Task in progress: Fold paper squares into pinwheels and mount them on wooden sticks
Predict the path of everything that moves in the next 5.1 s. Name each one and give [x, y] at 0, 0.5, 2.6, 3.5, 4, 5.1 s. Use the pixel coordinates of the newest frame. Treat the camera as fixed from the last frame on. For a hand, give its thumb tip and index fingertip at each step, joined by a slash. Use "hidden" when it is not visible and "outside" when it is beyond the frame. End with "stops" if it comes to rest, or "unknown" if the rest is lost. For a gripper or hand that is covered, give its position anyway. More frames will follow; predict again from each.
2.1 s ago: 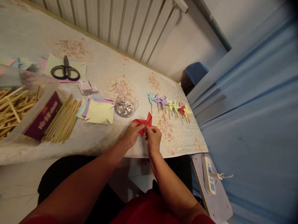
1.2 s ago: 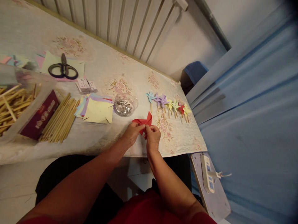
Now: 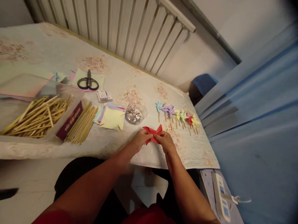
red paper pinwheel: [153, 134] [152, 133] [148, 135] [150, 130] stops
left hand: [154, 136]/[153, 135] [152, 134]/[151, 133] [152, 134]/[150, 134] [150, 130]/[148, 131] stops
right hand: [154, 135]/[155, 137] [154, 129]/[156, 131] [133, 113]/[132, 114] [158, 135]/[156, 136] [153, 133]/[151, 136] [161, 138]/[159, 139]

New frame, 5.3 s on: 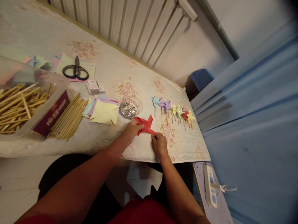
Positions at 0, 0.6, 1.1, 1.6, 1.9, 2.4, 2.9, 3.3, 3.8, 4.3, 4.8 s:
right hand: [154, 136]/[152, 139] [156, 139]/[152, 139] [154, 133]/[151, 136] [153, 133]/[151, 136] [154, 133]/[151, 134] [150, 137]/[149, 138] [151, 136]/[149, 137] [151, 137]/[149, 138] [161, 131]/[159, 134] [150, 126]/[149, 128] [148, 126]/[146, 127]

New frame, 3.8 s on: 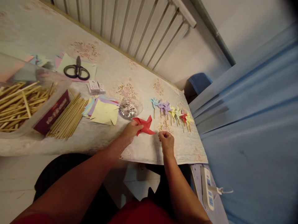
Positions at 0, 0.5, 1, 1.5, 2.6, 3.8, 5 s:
right hand: [160, 133]/[159, 135] [150, 127]/[148, 129] [147, 127]/[146, 129] [147, 128]/[146, 130] [147, 129]/[145, 132] [146, 128]/[144, 132] [144, 128]/[144, 129]

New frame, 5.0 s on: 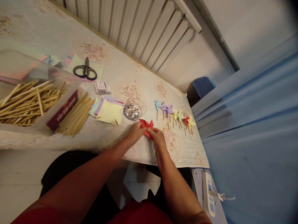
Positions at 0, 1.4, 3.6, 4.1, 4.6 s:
red paper pinwheel: [147, 128] [149, 130] hidden hidden [139, 138]
right hand: [147, 129]/[147, 130] [148, 130]/[149, 132] [77, 128]/[79, 129] [70, 142]/[72, 143] [147, 171]/[141, 174]

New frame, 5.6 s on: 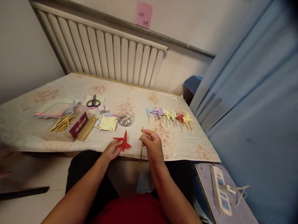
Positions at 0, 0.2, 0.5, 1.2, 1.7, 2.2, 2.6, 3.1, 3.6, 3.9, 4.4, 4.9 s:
red paper pinwheel: [123, 142] [124, 142] [124, 142] [124, 142] [123, 143] [123, 143] [124, 141] [133, 143] [134, 144] [131, 146] [128, 147] [128, 147]
wooden stick: [142, 146] [143, 146] [144, 146] [144, 146] [143, 146] [143, 146] [145, 145] [145, 148] [142, 152] [138, 152] [136, 153] [136, 153]
left hand: [124, 141]/[125, 139] [124, 141]/[125, 139] [124, 141]/[124, 140] [124, 141]/[124, 140] [124, 141]/[124, 139] [124, 141]/[124, 139] [126, 140]/[126, 138] [133, 141]/[131, 141] [134, 142]/[131, 143] [134, 143]/[129, 142] [132, 143]/[127, 144] [132, 144]/[126, 144]
right hand: [142, 137]/[142, 131] [143, 136]/[143, 131] [144, 137]/[144, 132] [144, 136]/[142, 132] [143, 136]/[142, 133] [143, 137]/[144, 133] [144, 137]/[144, 133] [143, 139]/[143, 136] [138, 143]/[138, 141] [135, 145]/[135, 143] [132, 146]/[133, 145] [132, 146]/[133, 144]

